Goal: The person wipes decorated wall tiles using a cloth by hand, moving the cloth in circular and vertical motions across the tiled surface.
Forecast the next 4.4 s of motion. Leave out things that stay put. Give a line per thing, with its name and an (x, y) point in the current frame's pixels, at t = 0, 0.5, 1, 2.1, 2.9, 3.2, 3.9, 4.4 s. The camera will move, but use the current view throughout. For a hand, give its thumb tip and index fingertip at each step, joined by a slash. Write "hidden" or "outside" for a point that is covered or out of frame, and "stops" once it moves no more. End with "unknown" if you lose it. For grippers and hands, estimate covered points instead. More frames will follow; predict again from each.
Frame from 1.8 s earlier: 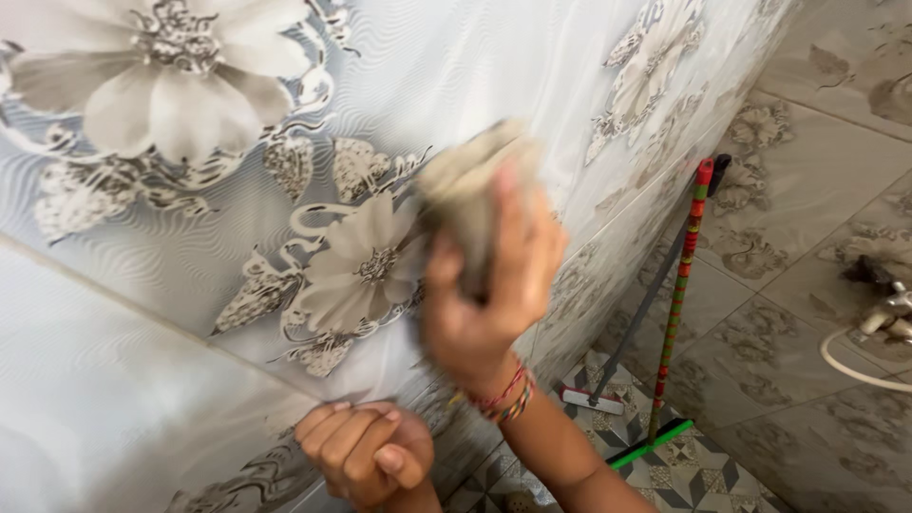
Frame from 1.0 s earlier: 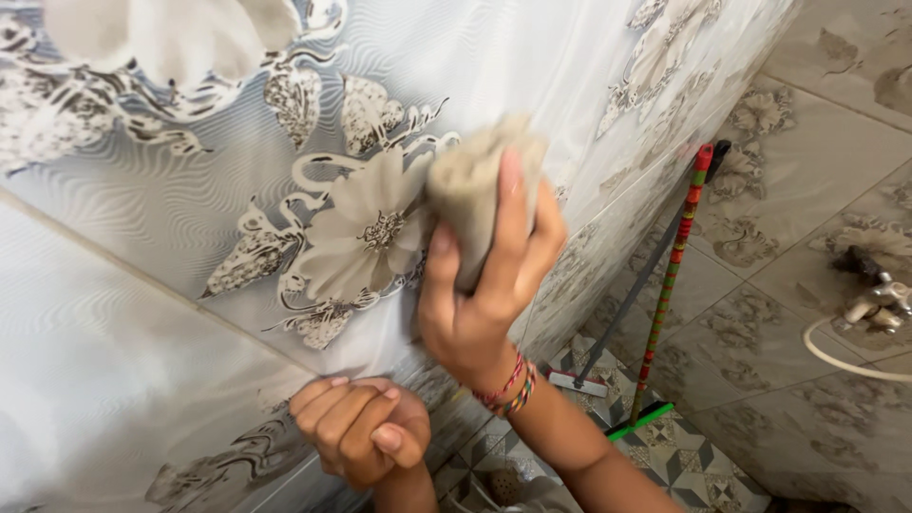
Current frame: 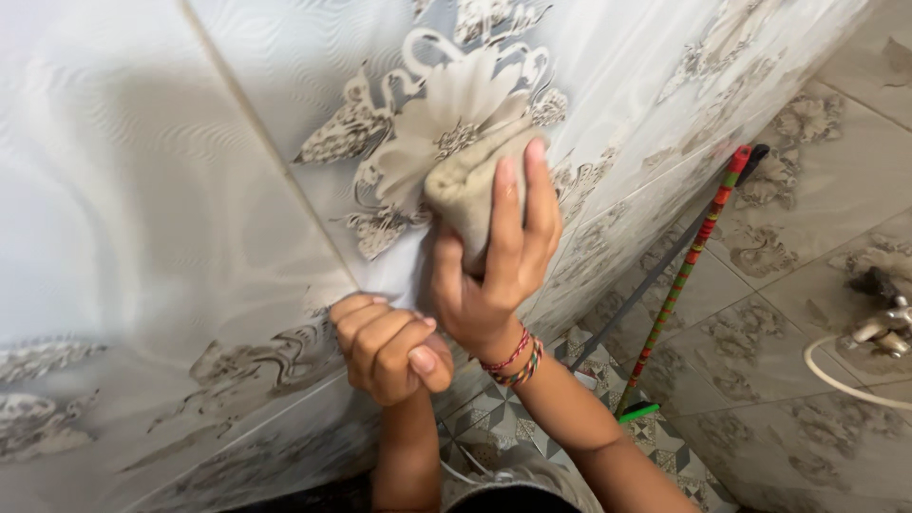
folded beige cloth: (477, 185) (472, 115) (406, 276) (472, 93) (446, 66) (343, 279) (350, 347) (472, 220)
left hand: (417, 343)/(422, 318) (375, 424)/(383, 378) (369, 415)/(370, 374) (365, 405)/(376, 368) (365, 401)/(375, 365) (370, 406)/(371, 365) (341, 481)/(341, 383) (316, 485)/(331, 401)
right hand: (459, 222)/(507, 165) (461, 157)/(515, 100) (390, 298)/(401, 285) (464, 135)/(507, 90) (381, 116)/(415, 20) (337, 289)/(340, 261) (395, 327)/(317, 317) (461, 242)/(499, 209)

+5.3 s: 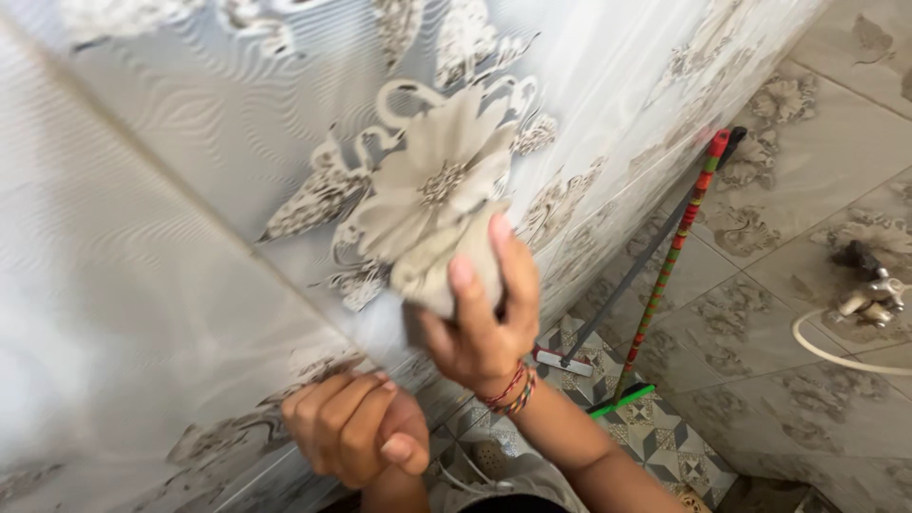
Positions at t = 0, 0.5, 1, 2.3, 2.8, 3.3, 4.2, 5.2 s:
folded beige cloth: (445, 264) (651, 75) (642, 117) (31, 173) (245, 104) (224, 181) (387, 272) (377, 333)
left hand: (389, 429)/(381, 378) (381, 420)/(384, 371) (390, 400)/(380, 366) (396, 440)/(364, 387) (400, 428)/(387, 367) (389, 408)/(370, 364) (366, 492)/(371, 394) (364, 478)/(358, 419)
right hand: (421, 293)/(457, 255) (624, 112)/(695, 54) (618, 127)/(686, 96) (347, 168)/(377, 110) (318, 153)/(350, 82) (266, 220)/(242, 177) (373, 305)/(412, 269) (381, 331)/(375, 332)

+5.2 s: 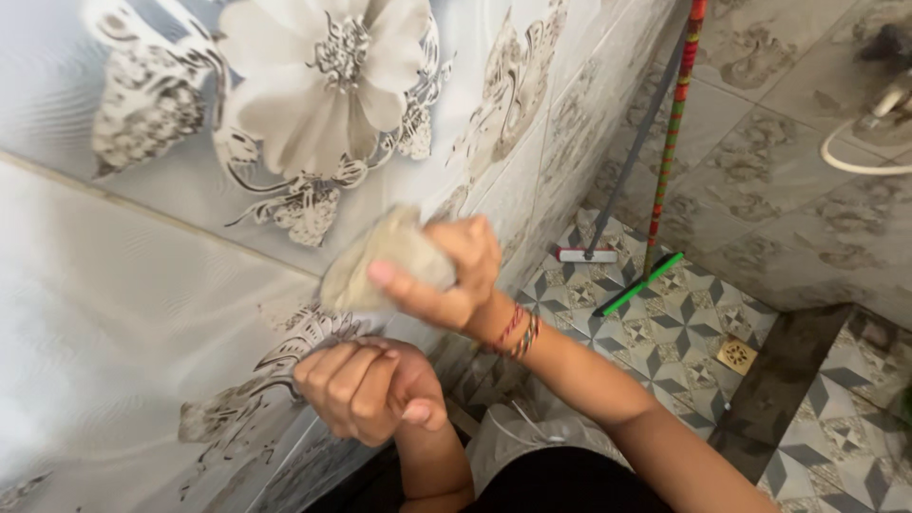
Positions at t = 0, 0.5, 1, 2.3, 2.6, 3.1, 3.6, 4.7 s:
folded beige cloth: (382, 261) (525, 83) (408, 247) (488, 187) (370, 330) (357, 343) (548, 103) (369, 304)
left hand: (405, 406)/(385, 352) (413, 392)/(389, 347) (386, 408)/(375, 367) (382, 428)/(373, 392) (385, 441)/(374, 388) (355, 439)/(356, 382) (384, 413)/(375, 369) (387, 409)/(382, 361)
right hand: (388, 260)/(378, 258) (518, 116)/(559, 59) (420, 267)/(414, 249) (479, 206)/(518, 172) (366, 348)/(380, 325) (363, 346)/(346, 369) (537, 117)/(576, 78) (385, 317)/(368, 292)

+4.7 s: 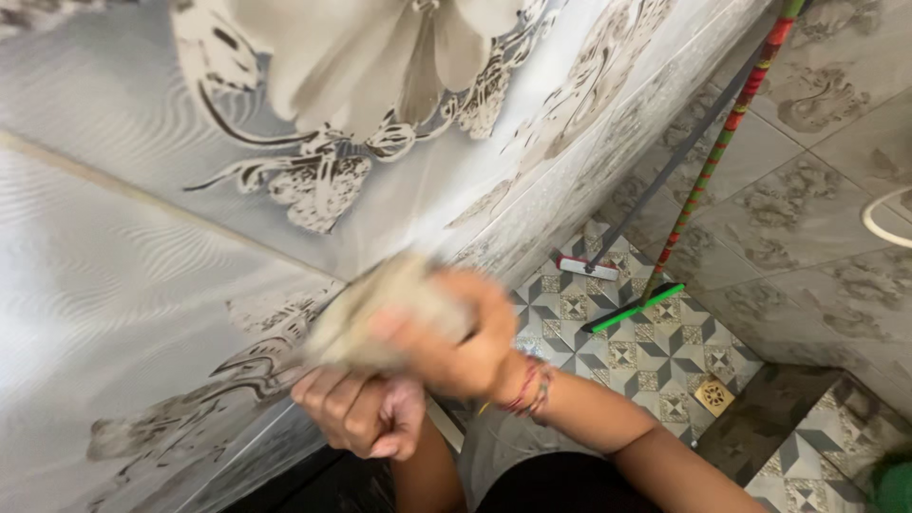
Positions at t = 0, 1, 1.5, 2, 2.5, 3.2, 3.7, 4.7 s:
folded beige cloth: (382, 316) (436, 281) (481, 226) (556, 191) (421, 225) (594, 129) (386, 294) (397, 297)
left hand: (376, 443)/(377, 379) (383, 428)/(388, 375) (388, 421)/(389, 369) (386, 417)/(390, 368) (377, 430)/(382, 379) (370, 422)/(377, 376) (371, 415)/(379, 368) (356, 429)/(367, 368)
right hand: (395, 332)/(388, 305) (443, 299)/(456, 270) (486, 259)/(516, 221) (540, 212)/(582, 167) (411, 279)/(438, 243) (563, 163)/(628, 122) (373, 320)/(390, 310) (409, 308)/(389, 319)

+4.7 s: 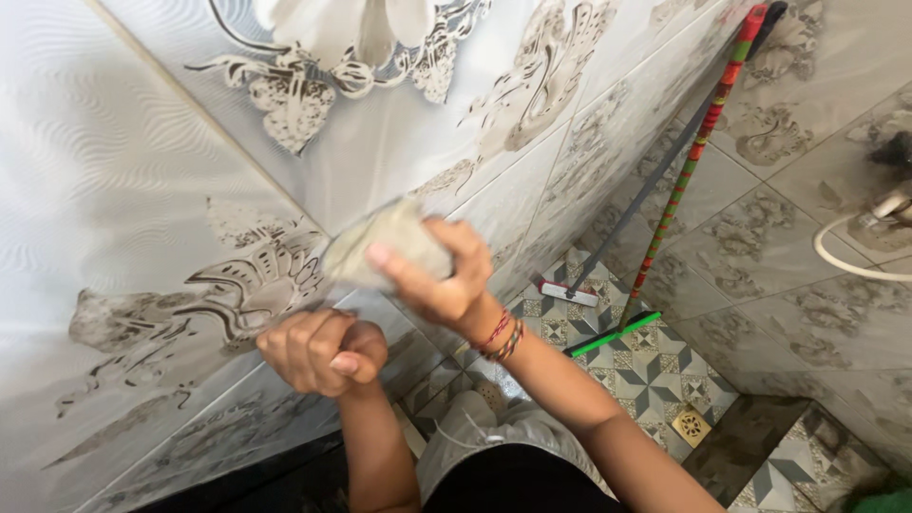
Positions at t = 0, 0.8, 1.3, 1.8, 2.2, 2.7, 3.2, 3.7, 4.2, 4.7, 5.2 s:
folded beige cloth: (382, 247) (406, 223) (393, 32) (386, 251) (329, 127) (422, 223) (610, 99) (441, 230) (455, 13) (453, 192) (648, 17)
left hand: (335, 352)/(349, 310) (347, 346)/(359, 310) (354, 332)/(361, 305) (345, 342)/(354, 305) (347, 341)/(357, 302) (314, 360)/(347, 314) (328, 346)/(351, 304) (340, 353)/(360, 304) (364, 338)/(381, 302) (354, 339)/(372, 299) (358, 324)/(373, 296)
right hand: (392, 263)/(373, 260) (392, 256)/(412, 215) (335, 59)/outside (373, 261)/(383, 254) (321, 163)/(328, 123) (429, 241)/(421, 220) (594, 105)/(654, 68) (427, 239)/(455, 230) (453, 64)/outside (437, 208)/(464, 177) (627, 25)/outside

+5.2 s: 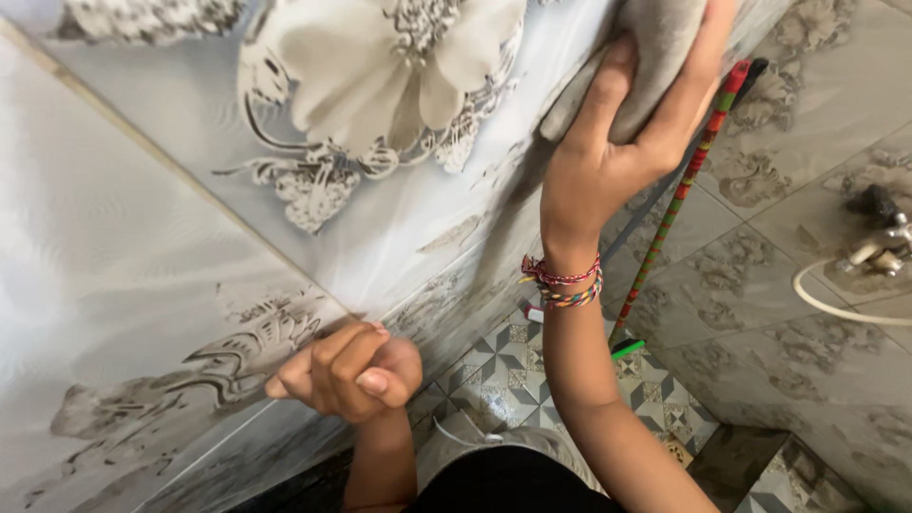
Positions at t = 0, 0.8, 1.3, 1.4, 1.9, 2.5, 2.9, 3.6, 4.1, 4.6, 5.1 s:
folded beige cloth: (648, 57) (449, 248) (517, 192) (475, 231) (483, 242) (391, 330) (513, 219) (393, 322) (460, 264) (431, 290) (382, 348)
left hand: (365, 365)/(376, 331) (356, 388)/(366, 341) (337, 411)/(351, 373) (330, 415)/(347, 378) (332, 434)/(339, 403) (340, 430)/(339, 402) (333, 430)/(338, 396) (343, 435)/(344, 396) (342, 449)/(344, 402) (335, 457)/(340, 398) (339, 468)/(341, 397)
right hand: (626, 63)/(707, 20) (435, 267)/(465, 243) (509, 215)/(550, 181) (466, 257)/(503, 218) (471, 254)/(506, 239) (396, 340)/(420, 317) (490, 235)/(530, 211) (386, 331)/(409, 323) (441, 275)/(472, 261) (421, 299)/(442, 288) (389, 356)/(383, 349)

